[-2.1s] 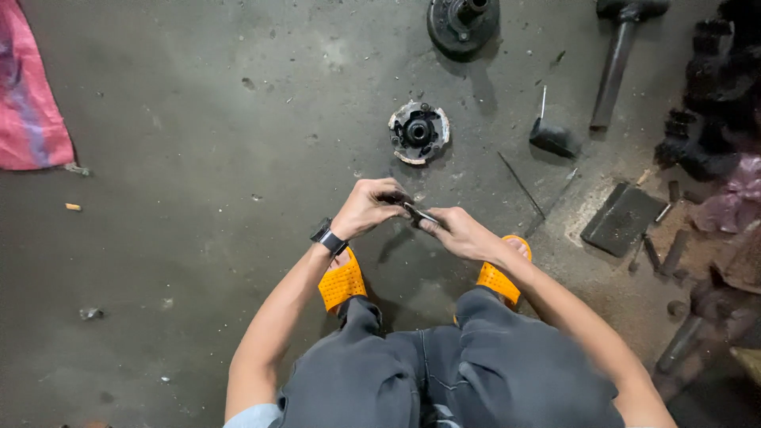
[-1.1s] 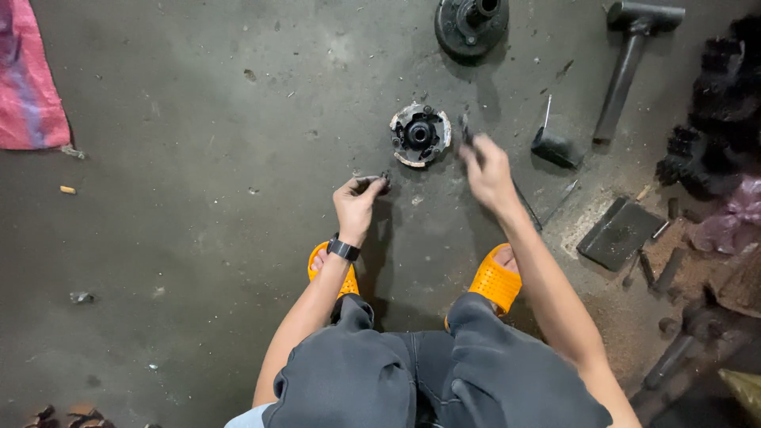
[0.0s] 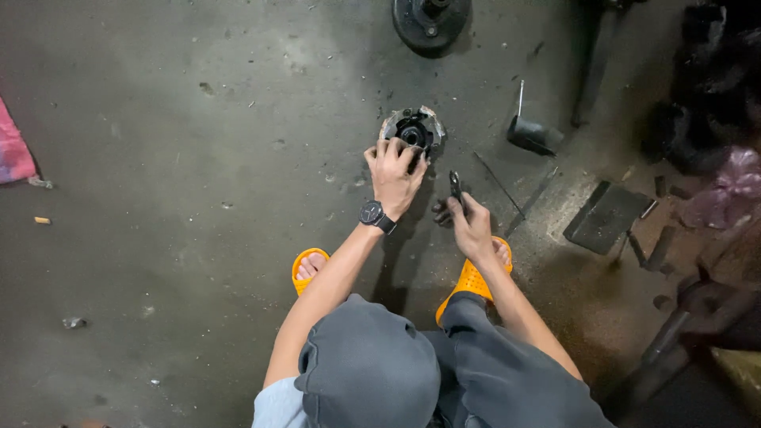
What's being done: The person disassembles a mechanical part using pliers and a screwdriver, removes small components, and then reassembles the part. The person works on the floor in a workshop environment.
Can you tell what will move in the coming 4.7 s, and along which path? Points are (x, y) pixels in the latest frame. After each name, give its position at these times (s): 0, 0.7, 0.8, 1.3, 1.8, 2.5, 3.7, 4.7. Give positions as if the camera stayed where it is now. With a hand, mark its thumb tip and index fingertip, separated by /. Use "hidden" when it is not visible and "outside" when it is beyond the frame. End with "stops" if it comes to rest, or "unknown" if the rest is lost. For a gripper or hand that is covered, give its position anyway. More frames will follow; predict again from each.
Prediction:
metal pliers: (457, 193) (478, 76) (473, 53) stops
round clutch assembly: (413, 134) (417, 140) (417, 140) (424, 211) (416, 212) (416, 207) (417, 210) (423, 205)
thin metal screwdriver: (499, 184) (499, 184) (497, 173) (504, 205) (436, 203) (409, 219) (459, 186) (414, 214)
left hand: (420, 149)/(415, 153) (428, 166)/(406, 128) (423, 176)/(397, 116) (414, 240)/(425, 188) (377, 210)/(370, 185) (399, 214)/(390, 197) (403, 231)/(418, 192) (406, 209)/(402, 184)
right hand: (455, 198)/(449, 207) (506, 146)/(522, 122) (503, 174)/(519, 159) (499, 207)/(495, 202) (439, 207)/(448, 210) (415, 230)/(414, 232) (465, 199)/(473, 196) (421, 226)/(423, 226)

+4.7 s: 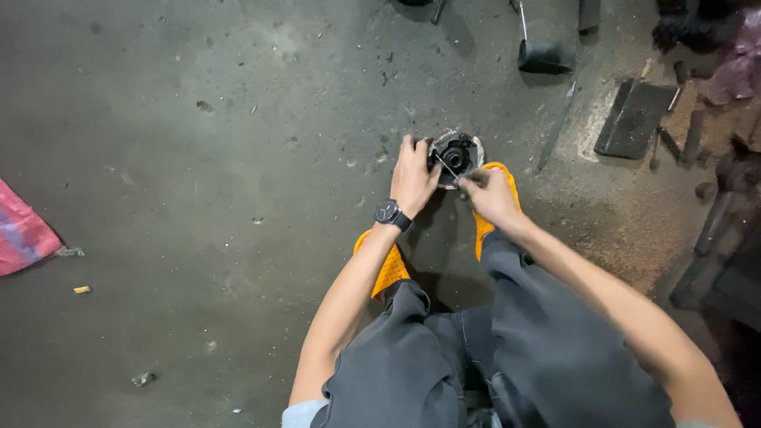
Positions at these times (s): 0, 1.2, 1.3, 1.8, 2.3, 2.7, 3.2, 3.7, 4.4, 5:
round clutch assembly: (455, 158) (449, 178) (454, 170) (458, 160) (468, 164) (461, 164) (464, 159) (460, 156) (464, 153) (466, 152)
thin metal screwdriver: (449, 170) hidden hidden (536, 146) (493, 141) (476, 144) (457, 174) (457, 161) hidden hidden
left hand: (439, 168)/(428, 143) (435, 157)/(425, 147) (436, 150)/(431, 152) (468, 176)/(442, 138) (445, 198)/(431, 175) (445, 175)/(426, 154) (447, 170)/(435, 154) (448, 163)/(433, 155) (444, 147)/(436, 141) (460, 178)/(456, 123)
right hand: (460, 180)/(460, 180) (452, 133)/(455, 137) (457, 130)/(458, 131) (537, 152)/(537, 148) (499, 154)/(506, 149) (488, 155)/(494, 155) (467, 183)/(464, 183) (467, 182)/(467, 175) (526, 117)/(528, 108) (535, 20)/outside

